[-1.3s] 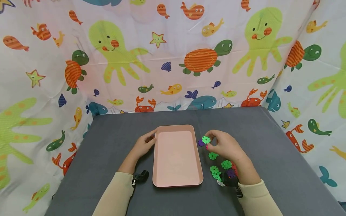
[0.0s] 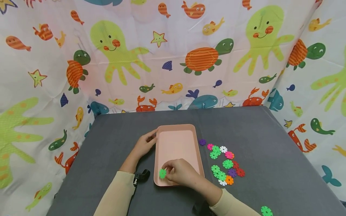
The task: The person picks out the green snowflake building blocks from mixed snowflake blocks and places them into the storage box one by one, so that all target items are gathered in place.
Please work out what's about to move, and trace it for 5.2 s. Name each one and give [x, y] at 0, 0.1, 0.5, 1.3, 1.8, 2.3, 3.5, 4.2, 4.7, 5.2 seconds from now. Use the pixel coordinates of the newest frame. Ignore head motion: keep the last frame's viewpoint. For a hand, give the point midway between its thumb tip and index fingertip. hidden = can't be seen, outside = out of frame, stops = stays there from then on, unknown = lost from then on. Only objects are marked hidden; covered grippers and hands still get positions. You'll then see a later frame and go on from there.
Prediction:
green snowflake block: [163, 173] [162, 177] [162, 181] stops
green snowflake block: [215, 149] [215, 149] [215, 149] [215, 149] [215, 149] [214, 147] [166, 155] [162, 170] stops
right hand: [168, 172] [167, 176] [165, 180] [198, 141] [215, 147] [214, 147] [168, 155] [166, 169] [177, 151] [202, 137]

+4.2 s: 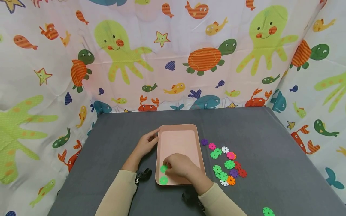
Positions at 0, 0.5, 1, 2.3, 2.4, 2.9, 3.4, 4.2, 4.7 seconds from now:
green snowflake block: [218, 152] [218, 152] [218, 152] [218, 143] [217, 139] [199, 134] [173, 142] [163, 160] [164, 161]
right hand: [168, 169] [179, 151] [204, 137] [219, 143] [218, 140] [200, 135] [175, 143] [165, 160] [175, 144]

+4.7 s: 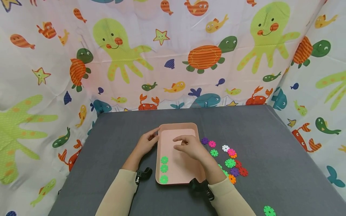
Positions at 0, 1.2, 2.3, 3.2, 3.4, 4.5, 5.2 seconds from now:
green snowflake block: [214, 153] [214, 153] [211, 145] [206, 139] [198, 138] [164, 153] [164, 152]
right hand: [175, 143] [216, 152] [214, 146] [210, 141] [201, 140] [170, 151] [201, 147]

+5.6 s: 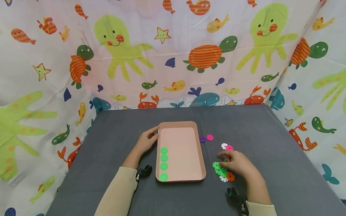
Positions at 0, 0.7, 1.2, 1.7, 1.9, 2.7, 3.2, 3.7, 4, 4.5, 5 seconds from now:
green snowflake block: [216, 166] [214, 164] [209, 147] [183, 132] [169, 133] [165, 144] stops
green snowflake block: [268, 208] [268, 208] [268, 208] [268, 208] [268, 208] [268, 208] [267, 206] [266, 204] [258, 197] [234, 186] [228, 187]
right hand: [218, 160] [215, 166] [211, 148] [184, 134] [172, 135] [170, 138] [218, 151] [260, 201] [252, 195] [235, 189] [229, 189]

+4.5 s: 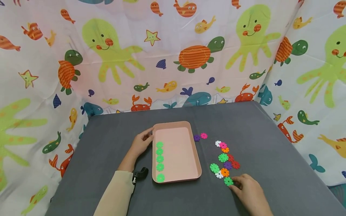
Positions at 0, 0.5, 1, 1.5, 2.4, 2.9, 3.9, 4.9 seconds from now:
green snowflake block: [229, 181] [223, 183] [218, 162] [184, 151] [171, 176] stops
green snowflake block: [214, 167] [214, 167] [214, 167] [214, 167] [214, 167] [214, 167] [213, 154] [170, 166]
right hand: [230, 184] [223, 185] [219, 165] [187, 154] [173, 172] [200, 152] [212, 156] [172, 163]

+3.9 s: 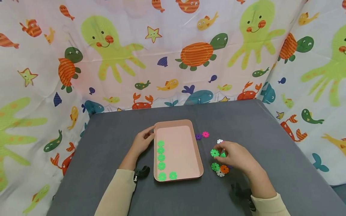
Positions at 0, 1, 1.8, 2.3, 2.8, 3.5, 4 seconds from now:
green snowflake block: [215, 153] [171, 165] stops
green snowflake block: [216, 167] [216, 167] [216, 167] [214, 166] [212, 155] [178, 147] [171, 155]
right hand: [214, 155] [173, 162] [202, 149] [217, 167] [214, 156] [181, 148] [174, 155]

